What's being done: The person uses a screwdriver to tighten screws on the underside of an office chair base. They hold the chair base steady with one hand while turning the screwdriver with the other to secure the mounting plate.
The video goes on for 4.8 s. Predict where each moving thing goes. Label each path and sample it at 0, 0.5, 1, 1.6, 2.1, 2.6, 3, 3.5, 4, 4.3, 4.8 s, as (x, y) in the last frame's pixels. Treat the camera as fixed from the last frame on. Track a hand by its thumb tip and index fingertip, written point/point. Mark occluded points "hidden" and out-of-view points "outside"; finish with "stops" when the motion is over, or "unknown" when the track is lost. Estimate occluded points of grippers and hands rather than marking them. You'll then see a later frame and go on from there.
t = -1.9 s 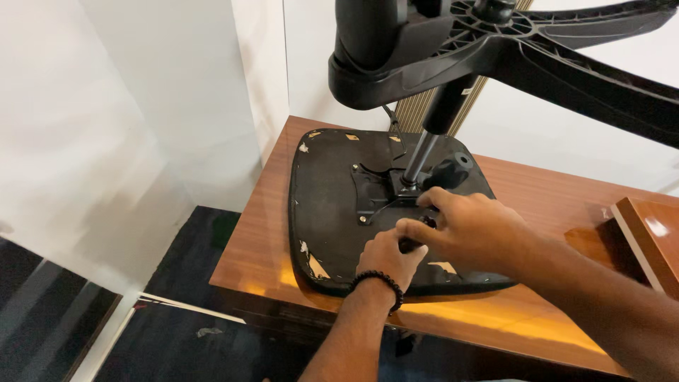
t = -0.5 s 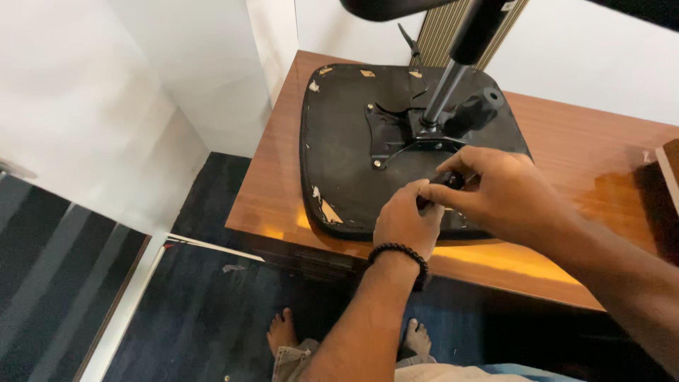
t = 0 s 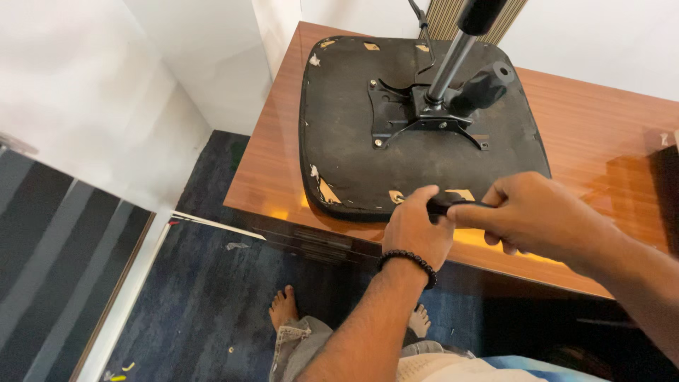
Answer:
black-handled screwdriver: (443, 205) (441, 228) (442, 230) (434, 229) (428, 229) (445, 228) (443, 229) (493, 233) (499, 217) (492, 219) (490, 221)
left hand: (441, 212)/(430, 189) (421, 203)/(444, 220) (429, 207)/(444, 222) (429, 209)/(437, 225) (420, 203)/(431, 221) (435, 203)/(444, 211) (432, 205)/(441, 213) (484, 202)/(495, 215) (484, 201)/(498, 215) (480, 200)/(486, 212) (473, 203)/(477, 219)
right hand: (453, 220)/(496, 235) (448, 218)/(440, 240) (436, 207)/(440, 240) (444, 219)/(449, 247) (432, 217)/(425, 251) (454, 221)/(455, 252) (449, 218)/(454, 250) (496, 220)/(498, 248) (516, 204)/(503, 235) (501, 200)/(508, 228) (502, 202)/(489, 226)

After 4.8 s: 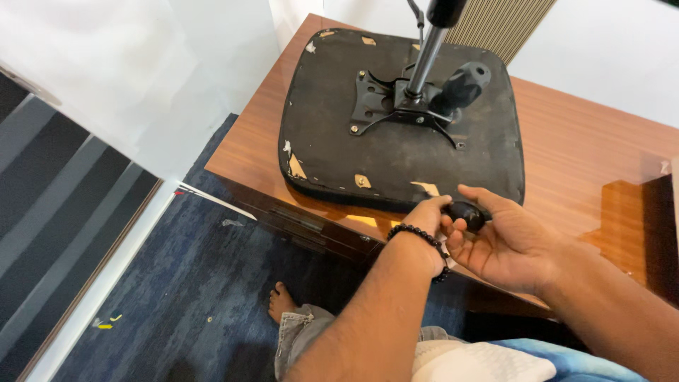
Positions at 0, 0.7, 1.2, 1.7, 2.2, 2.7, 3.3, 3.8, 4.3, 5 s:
black-handled screwdriver: (457, 211) (462, 216) (459, 212) (461, 206) (456, 206) (455, 212) (456, 217) (459, 200) (457, 181) (464, 178)
left hand: (448, 196)/(449, 211) (449, 203)/(461, 218) (449, 199)/(464, 213) (446, 195)/(465, 209) (445, 193)/(458, 213) (450, 186)/(459, 215) (448, 193)/(456, 216) (442, 194)/(461, 208) (432, 185)/(450, 198) (465, 190)/(457, 185)
right hand: (464, 190)/(451, 212) (477, 201)/(467, 229) (477, 196)/(471, 224) (480, 188)/(467, 222) (468, 200)/(461, 215) (464, 203)/(453, 220) (455, 202)/(456, 225) (482, 181)/(479, 210) (458, 180)/(479, 187) (460, 177)/(470, 160)

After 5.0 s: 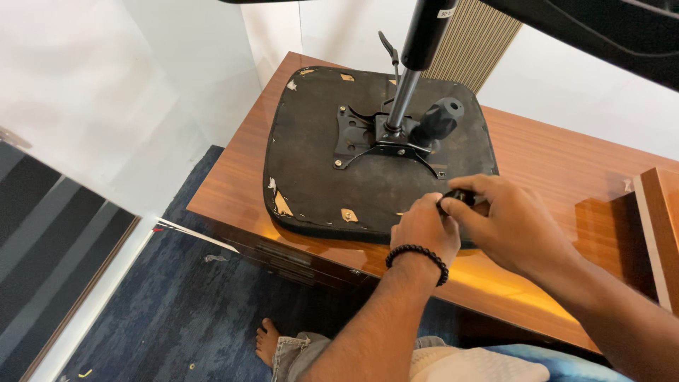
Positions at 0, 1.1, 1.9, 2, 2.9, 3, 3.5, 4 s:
black-handled screwdriver: (450, 203) (453, 203) (447, 208) (447, 207) (453, 206) (455, 207) (449, 209) (447, 219)
left hand: (451, 214)/(444, 209) (440, 209)/(434, 183) (453, 215)/(446, 200) (450, 220)/(447, 195) (463, 222)/(443, 196) (464, 220)/(450, 199) (462, 222)/(442, 200) (455, 231)/(437, 200)
right hand: (445, 203)/(454, 185) (459, 205)/(452, 193) (448, 222)/(465, 196) (448, 222)/(450, 188) (450, 210)/(467, 201) (451, 206)/(467, 201) (454, 214)/(461, 195) (452, 233)/(454, 210)

